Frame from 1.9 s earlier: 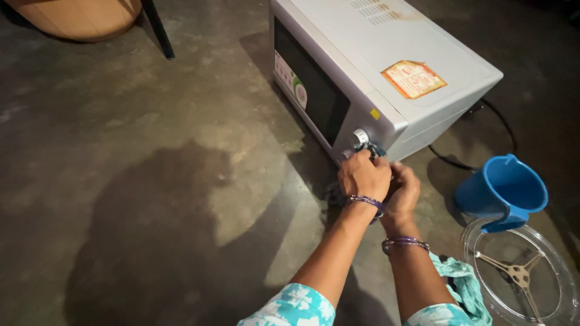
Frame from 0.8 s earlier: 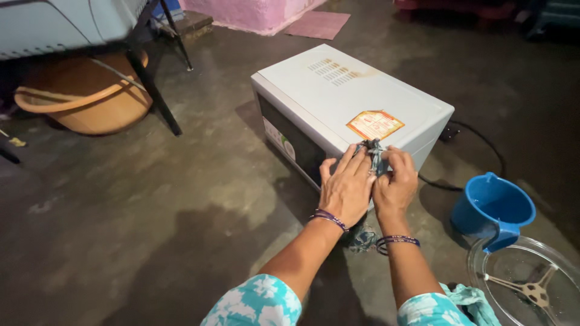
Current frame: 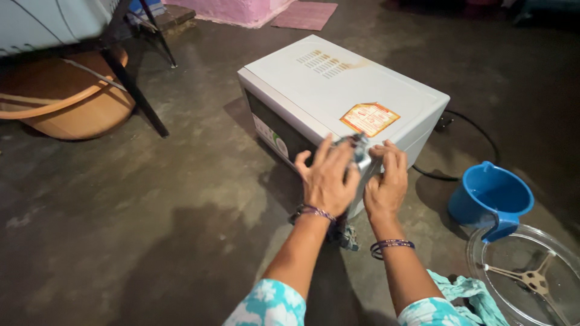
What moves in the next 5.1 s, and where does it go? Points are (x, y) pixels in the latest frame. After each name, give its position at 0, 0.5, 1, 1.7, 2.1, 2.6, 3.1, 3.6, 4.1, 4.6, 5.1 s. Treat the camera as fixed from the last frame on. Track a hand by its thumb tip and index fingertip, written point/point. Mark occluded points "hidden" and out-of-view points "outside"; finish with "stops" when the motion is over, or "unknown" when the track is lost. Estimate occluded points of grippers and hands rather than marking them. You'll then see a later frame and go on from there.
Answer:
dark floral cloth: (355, 156) (361, 159) (359, 160) (357, 159) (359, 160) (330, 156) (296, 188) (297, 121) (295, 120) (316, 132) (295, 122)
left hand: (351, 167)/(351, 149) (359, 178)/(361, 160) (354, 175)/(358, 157) (344, 170)/(354, 156) (351, 173)/(357, 155) (339, 172)/(330, 149) (329, 146)/(327, 140) (305, 127)/(301, 115) (301, 127)/(300, 119) (322, 149)/(320, 139) (302, 134)/(296, 123)
right hand: (382, 178)/(373, 153) (371, 176)/(376, 153) (369, 177)/(374, 151) (374, 185)/(372, 146) (363, 176)/(373, 146) (380, 184)/(370, 150) (372, 156)/(360, 148) (340, 134)/(338, 136) (334, 130)/(333, 128) (336, 143)/(331, 118) (327, 151)/(317, 123)

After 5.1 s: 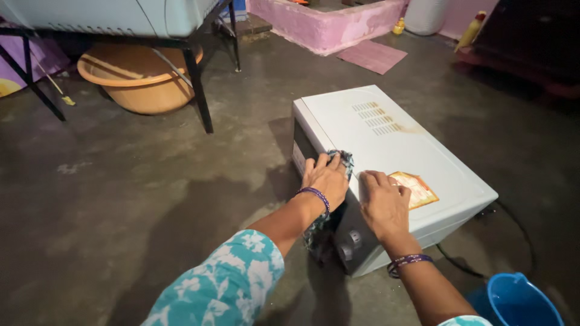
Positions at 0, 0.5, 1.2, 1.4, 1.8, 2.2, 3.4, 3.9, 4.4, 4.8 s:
dark floral cloth: (341, 165) (329, 121) (286, 127) (287, 133) (299, 160) (312, 172) (302, 135) (310, 155) (311, 128) (313, 128)
left hand: (344, 179)/(341, 166) (332, 138)/(328, 120) (313, 100)/(309, 88) (323, 110)/(318, 97) (346, 151)/(344, 134) (359, 172)/(364, 159) (334, 100)/(317, 89) (341, 125)/(325, 109) (368, 103)/(357, 90) (378, 108)/(370, 96)
right hand: (363, 205)/(363, 175) (350, 154)/(351, 144) (336, 125)/(333, 112) (342, 121)/(336, 109) (368, 152)/(361, 134) (381, 163)/(373, 146) (361, 127)/(360, 110) (384, 132)/(383, 117) (408, 126)/(399, 125) (404, 130)/(397, 129)

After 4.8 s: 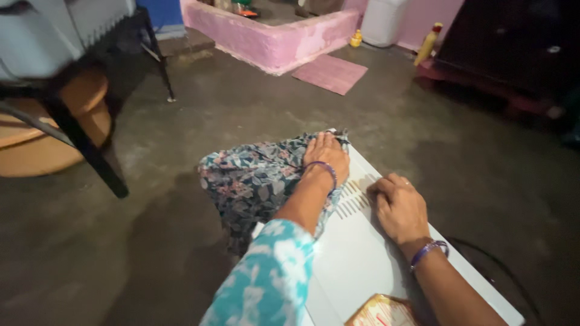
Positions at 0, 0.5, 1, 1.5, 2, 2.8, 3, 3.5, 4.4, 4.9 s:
dark floral cloth: (261, 181) (257, 182) (255, 182) (259, 179) (285, 184) (324, 231) (330, 238) (326, 256) (336, 253) (333, 262)
left hand: (343, 151)/(332, 133) (338, 148)/(325, 132) (341, 148)/(330, 138) (341, 146)/(332, 129) (375, 203)/(385, 172) (469, 305)/(469, 274) outside/(469, 305) outside/(464, 307) outside/(476, 305) outside/(486, 306)
right hand: (381, 195)/(372, 193) (377, 197)/(367, 193) (375, 196)/(366, 194) (376, 197)/(367, 196) (384, 177)/(387, 176) (557, 304)/(507, 281) (539, 318)/(495, 294) outside/(489, 300) (527, 316)/(492, 288) (551, 309)/(502, 279)

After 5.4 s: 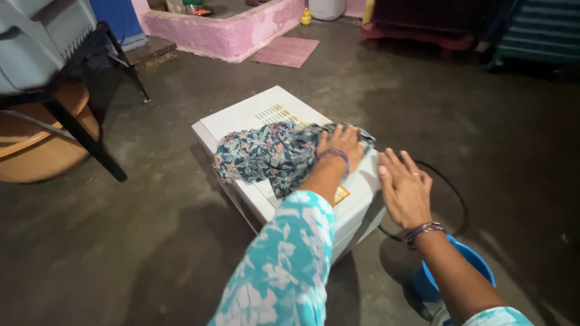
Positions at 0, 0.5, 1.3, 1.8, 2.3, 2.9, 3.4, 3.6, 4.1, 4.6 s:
dark floral cloth: (276, 156) (245, 168) (283, 213) (281, 219) (323, 213) (360, 214) (354, 223) (318, 207) (350, 220) (361, 264)
left hand: (361, 143)/(355, 127) (295, 147)/(277, 131) (360, 211)/(350, 177) (340, 222)/(343, 194) (303, 158)/(321, 159) (338, 171)/(310, 151) (346, 216)/(353, 176) (359, 234)/(356, 191) (371, 220)/(386, 197) (372, 224)/(383, 206)
right hand: (382, 170)/(381, 156) (358, 178)/(367, 158) (363, 173)/(366, 164) (357, 175)/(364, 167) (353, 199)/(335, 192) (378, 156)/(370, 164) (375, 169)/(373, 168) (371, 180)/(370, 178) (387, 173)/(384, 180) (388, 175)/(385, 173)

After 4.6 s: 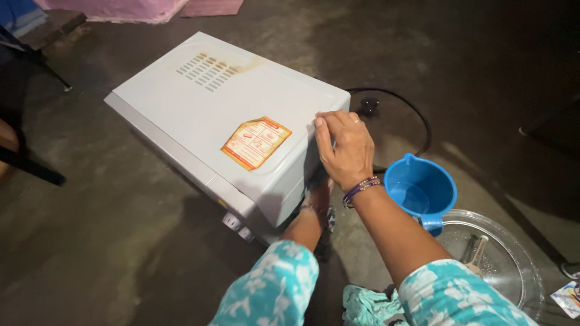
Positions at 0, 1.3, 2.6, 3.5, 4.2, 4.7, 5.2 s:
dark floral cloth: (328, 217) (275, 244) (285, 230) (289, 229) (303, 211) (320, 215) (310, 225)
left hand: (333, 175)/(341, 154) (295, 205)/(311, 196) (289, 165)/(294, 160) (290, 164)/(297, 164) (297, 140)/(316, 122) (313, 132)/(327, 118) (315, 133)/(328, 120)
right hand: (319, 122)/(318, 120) (314, 173)/(310, 178) (306, 174)/(310, 177) (310, 173)/(313, 178) (334, 140)/(338, 138) (351, 137)/(353, 135) (331, 162)/(336, 161)

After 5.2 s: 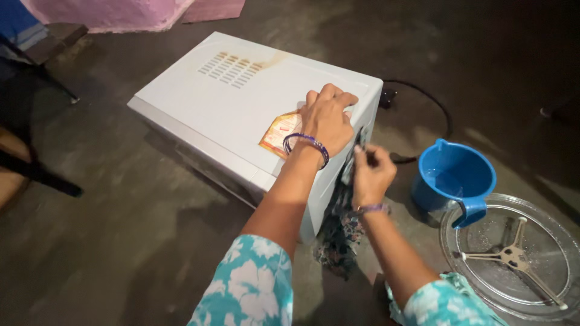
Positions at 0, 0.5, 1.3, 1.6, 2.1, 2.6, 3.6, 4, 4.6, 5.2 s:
dark floral cloth: (341, 213) (330, 217) (322, 225) (333, 213) (361, 244) (360, 234) (350, 240) (349, 263) (346, 251) (346, 251)
left hand: (343, 118)/(355, 104) (343, 119)/(356, 103) (325, 138)/(350, 110) (327, 140)/(349, 109) (381, 188)/(391, 154) (348, 161)/(345, 131) (361, 188)/(364, 161) (356, 218)/(351, 218) (330, 152)/(332, 119) (341, 158)/(335, 129)
right hand: (357, 148)/(361, 146) (339, 169)/(345, 170) (335, 167)/(339, 166) (343, 153)/(347, 154) (376, 152)/(373, 153) (387, 158)/(384, 157) (353, 197)/(357, 197) (370, 170)/(368, 175) (373, 90)/(388, 82) (353, 93)/(367, 83)

